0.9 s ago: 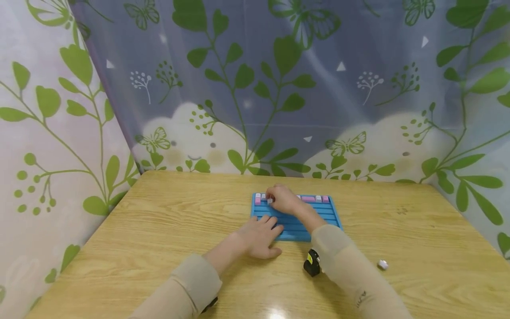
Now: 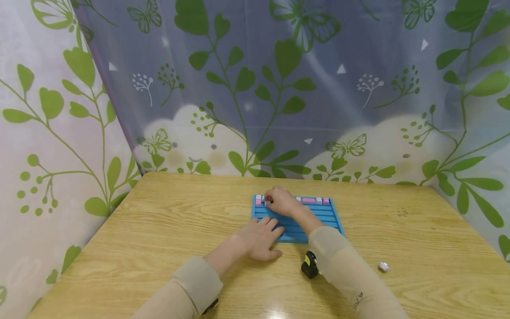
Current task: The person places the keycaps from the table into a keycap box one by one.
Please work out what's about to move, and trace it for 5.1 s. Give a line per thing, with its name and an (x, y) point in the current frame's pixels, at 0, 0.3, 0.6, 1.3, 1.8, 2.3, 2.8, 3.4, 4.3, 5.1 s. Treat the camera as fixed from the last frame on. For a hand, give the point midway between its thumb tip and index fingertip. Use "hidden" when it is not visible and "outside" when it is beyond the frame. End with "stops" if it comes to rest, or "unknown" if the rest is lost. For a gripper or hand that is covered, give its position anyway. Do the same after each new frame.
small white keycap: (383, 267) (383, 267) (383, 267) (383, 267) (383, 267) (383, 267) (383, 267) (376, 261) (359, 243) (345, 233)
right hand: (265, 201) (264, 200) (264, 200) (273, 198) (287, 210) (320, 223) (365, 254) (368, 259) (349, 240) (338, 230)

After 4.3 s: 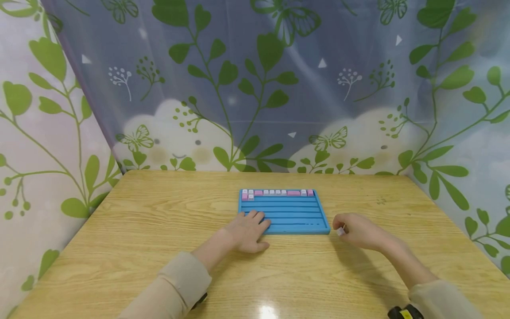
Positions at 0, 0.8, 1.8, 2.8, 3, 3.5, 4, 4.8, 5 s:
small white keycap: (341, 231) (328, 223) (319, 210) (291, 198) (285, 195) (275, 192) (263, 199) stops
right hand: (332, 229) (321, 220) (310, 210) (285, 196) (280, 193) (271, 191) (260, 197) stops

